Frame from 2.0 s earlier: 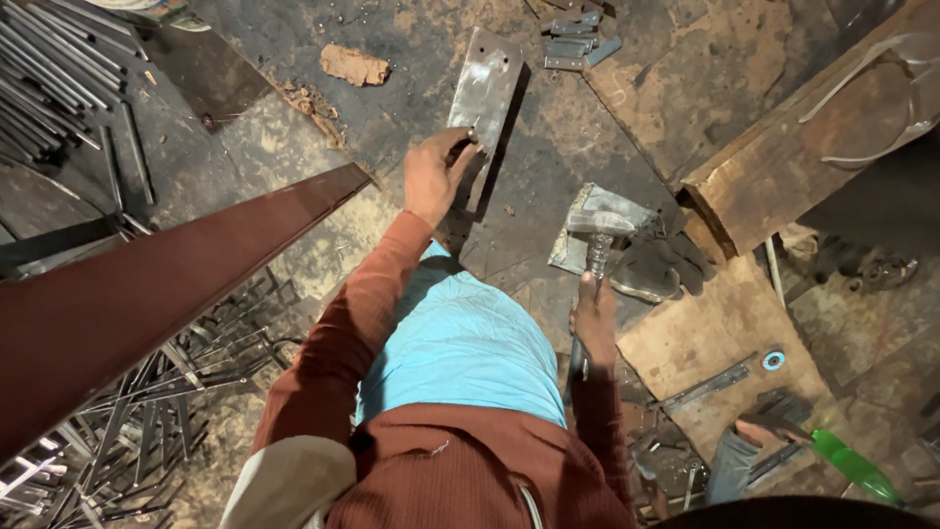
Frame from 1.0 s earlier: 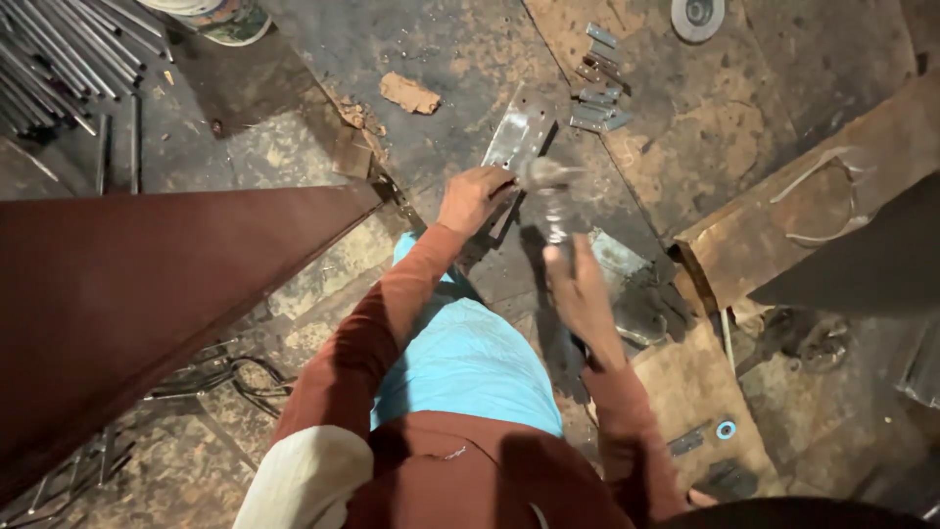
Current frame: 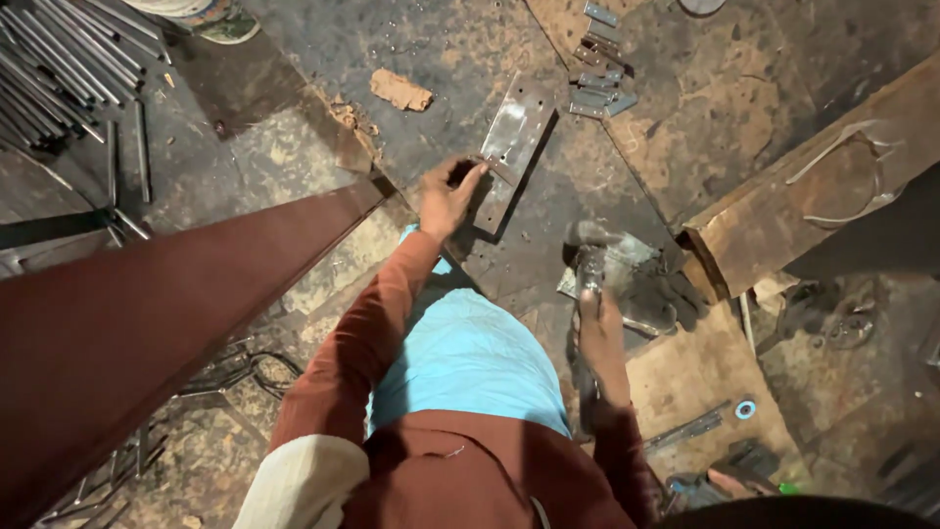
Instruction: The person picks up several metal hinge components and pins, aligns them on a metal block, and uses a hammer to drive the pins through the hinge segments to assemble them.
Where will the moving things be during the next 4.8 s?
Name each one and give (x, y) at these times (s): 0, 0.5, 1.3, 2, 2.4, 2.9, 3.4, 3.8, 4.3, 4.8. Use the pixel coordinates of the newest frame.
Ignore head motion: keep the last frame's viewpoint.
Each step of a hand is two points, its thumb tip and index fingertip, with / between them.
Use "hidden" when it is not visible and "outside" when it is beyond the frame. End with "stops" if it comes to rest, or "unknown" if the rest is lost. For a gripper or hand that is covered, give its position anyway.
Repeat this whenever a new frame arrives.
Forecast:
steel hammer: (589, 279) (583, 297) (581, 296) (582, 296) (582, 295) (566, 257) (581, 221) (539, 210) (590, 263) (578, 293)
left hand: (483, 169)/(478, 163) (486, 163)/(480, 153) (489, 161)/(480, 153) (490, 161)/(479, 152) (491, 162)/(481, 150) (494, 171)/(493, 155) (498, 172)/(498, 158) (499, 177)/(497, 163) (483, 156)/(475, 149) (486, 152)/(480, 150)
right hand: (586, 290)/(579, 306) (579, 307)/(572, 316) (577, 306)/(569, 313) (576, 305)/(571, 314) (576, 305)/(571, 314) (561, 268)/(555, 264) (585, 243)/(575, 248) (537, 226)/(537, 234) (586, 280)/(578, 294) (575, 303)/(571, 317)

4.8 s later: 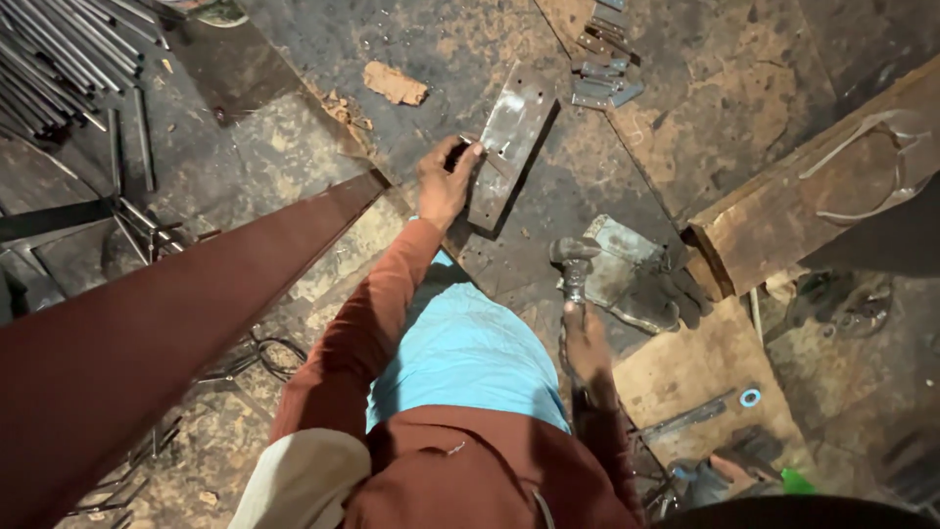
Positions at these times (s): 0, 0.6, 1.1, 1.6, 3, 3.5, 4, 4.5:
steel hammer: (573, 295) (573, 291) (574, 292) (573, 292) (568, 288) (547, 215) (653, 270) (576, 230)
thin steel punch pin: (468, 143) (467, 140) (466, 139) (470, 140) (493, 153) (496, 154) (495, 156) (469, 143)
left hand: (477, 150)/(471, 147) (475, 146)/(469, 142) (476, 146)/(471, 143) (477, 146)/(469, 141) (490, 150)/(485, 137) (489, 162)/(491, 146) (492, 164)/(491, 149) (475, 151)/(469, 140)
right hand: (570, 306)/(566, 320) (570, 304)/(564, 310) (568, 304)/(563, 309) (567, 304)/(562, 308) (562, 299)/(558, 308) (540, 240)/(542, 242) (586, 275)/(578, 273) (565, 251)/(572, 237)

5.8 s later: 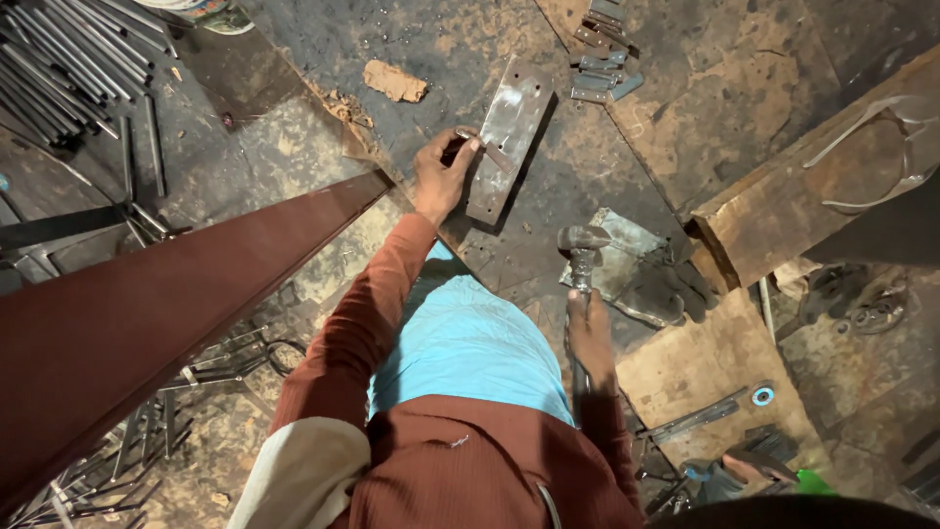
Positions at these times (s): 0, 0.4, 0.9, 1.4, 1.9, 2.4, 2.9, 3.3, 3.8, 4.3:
steel hammer: (580, 284) (582, 285) (580, 286) (580, 287) (580, 287) (551, 233) (550, 197) (553, 221) (585, 241) (575, 280)
thin steel punch pin: (467, 135) (470, 135) (472, 135) (476, 135) (495, 146) (497, 149) (493, 147) (494, 152) (470, 134) (478, 144)
left hand: (475, 143)/(472, 135) (478, 142)/(474, 135) (481, 140)/(475, 135) (483, 143)/(473, 135) (493, 149)/(487, 134) (491, 151)/(491, 137) (492, 154)/(489, 139) (491, 159)/(487, 144) (476, 141)/(472, 138) (483, 151)/(479, 143)
right hand: (572, 293)/(570, 300) (574, 294)/(571, 301) (573, 294)/(570, 298) (573, 295)/(571, 299) (572, 296)/(572, 300) (545, 250)/(550, 245) (551, 219)/(553, 221) (539, 217)/(544, 212) (578, 257)/(582, 258) (569, 289)/(567, 297)

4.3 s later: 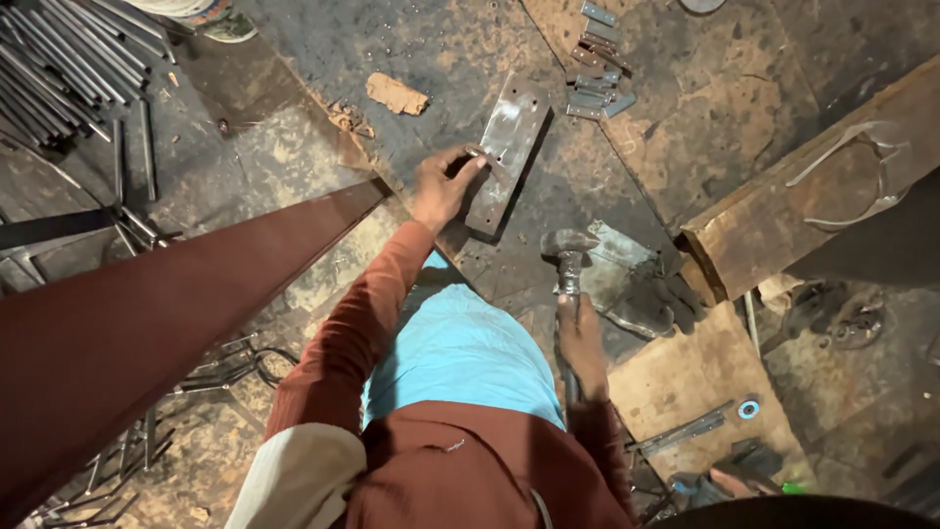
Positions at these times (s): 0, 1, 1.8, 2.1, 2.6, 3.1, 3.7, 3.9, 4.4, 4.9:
steel hammer: (568, 288) (570, 287) (532, 214) (784, 330) (591, 234) (570, 294) (572, 296) (574, 295) (575, 294) (559, 266)
thin steel punch pin: (476, 153) (481, 151) (489, 162) (502, 169) (497, 165) (469, 156) (486, 166) (486, 166) (488, 164) (497, 174)
left hand: (481, 160)/(477, 152) (485, 159)/(476, 148) (494, 173)/(493, 158) (501, 174)/(499, 162) (497, 168)/(495, 155) (476, 167)/(472, 159) (491, 176)/(484, 164) (492, 177)/(485, 164) (494, 175)/(487, 162) (497, 184)/(498, 168)
right hand: (563, 297)/(561, 305) (563, 297)/(561, 308) (531, 231)/(545, 223) (603, 270)/(596, 254) (575, 249)/(585, 248) (563, 307)/(568, 305) (565, 305)/(566, 314) (566, 305)/(566, 314) (568, 304)/(570, 312) (546, 282)/(553, 273)

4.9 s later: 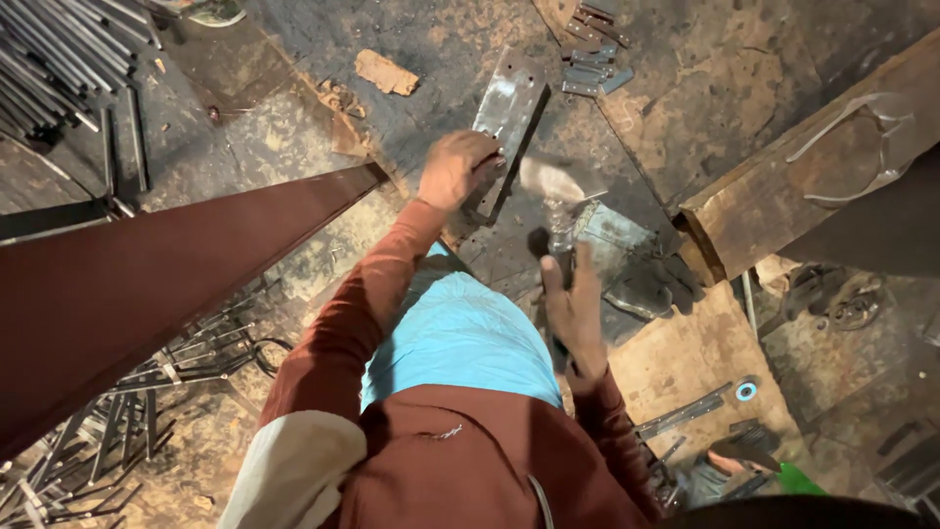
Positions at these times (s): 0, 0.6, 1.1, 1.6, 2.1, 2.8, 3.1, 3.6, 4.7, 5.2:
steel hammer: (561, 244) (763, 364) (570, 219) (565, 285) (565, 284) (564, 283) (565, 283) (557, 224) (571, 261) (577, 300)
thin steel punch pin: (496, 151) (500, 153) (490, 145) (478, 147) (487, 147) (489, 144) (492, 145) (500, 153) (478, 139) (482, 161)
small rusty hinge plate: (498, 163) hidden hidden (495, 150) (494, 150) (493, 147) (495, 145) hidden (487, 145) (490, 152)
left hand: (497, 162)/(497, 146) (501, 162)/(499, 147) (494, 154)/(489, 139) (483, 154)/(477, 143) (494, 158)/(488, 146) (497, 154)/(488, 144) (497, 157)/(491, 142) (500, 166)/(498, 149) (483, 152)/(480, 137) (462, 157)/(462, 135)
right hand: (548, 260)/(554, 252) (647, 280)/(644, 267) (561, 238)/(571, 229) (559, 299)/(566, 293) (558, 298)/(563, 292) (558, 297)/(562, 292) (557, 296)/(565, 287) (545, 245)/(558, 234) (567, 277)/(568, 274) (569, 313)/(566, 325)

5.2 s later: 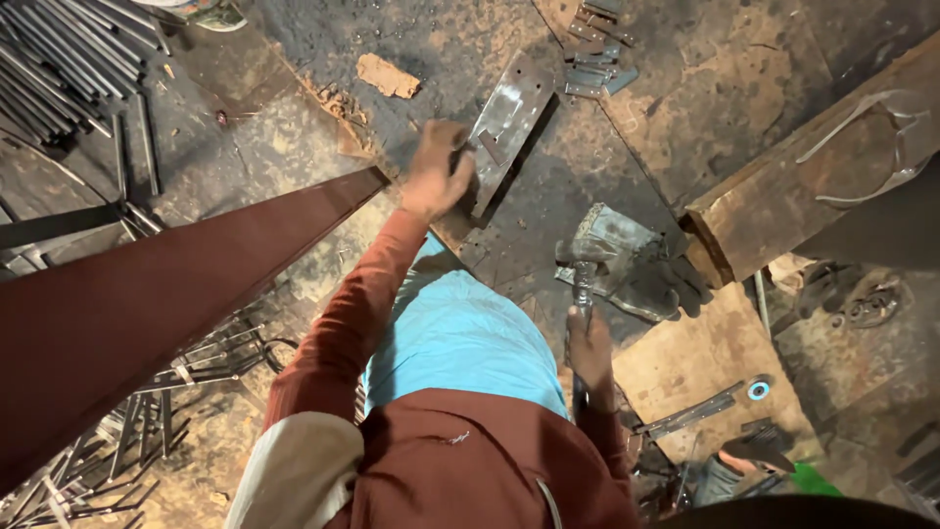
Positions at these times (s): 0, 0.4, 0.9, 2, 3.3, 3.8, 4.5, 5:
steel hammer: (582, 297) (582, 296) (581, 294) (571, 295) (594, 285) (594, 294) (612, 277) (638, 240)
thin steel punch pin: (483, 157) (487, 179) (494, 217) (497, 222) (580, 160) (656, 126) hidden hidden
small rusty hinge plate: (492, 148) (488, 141) (574, 201) (577, 197) (632, 150) (694, 127) hidden hidden
left hand: (464, 154)/(463, 132) (497, 153)/(494, 139) (561, 221)/(562, 208) (558, 213)/(572, 195) (623, 160)/(624, 152) (685, 139)/(680, 122) (565, 192)/(566, 192) (512, 215)/(528, 208)
right hand: (574, 311)/(571, 323) (573, 311)/(571, 318) (572, 303)/(567, 310) (562, 306)/(565, 308) (584, 301)/(589, 295) (583, 309)/(590, 307) (601, 290)/(602, 298) (667, 158)/(671, 147)

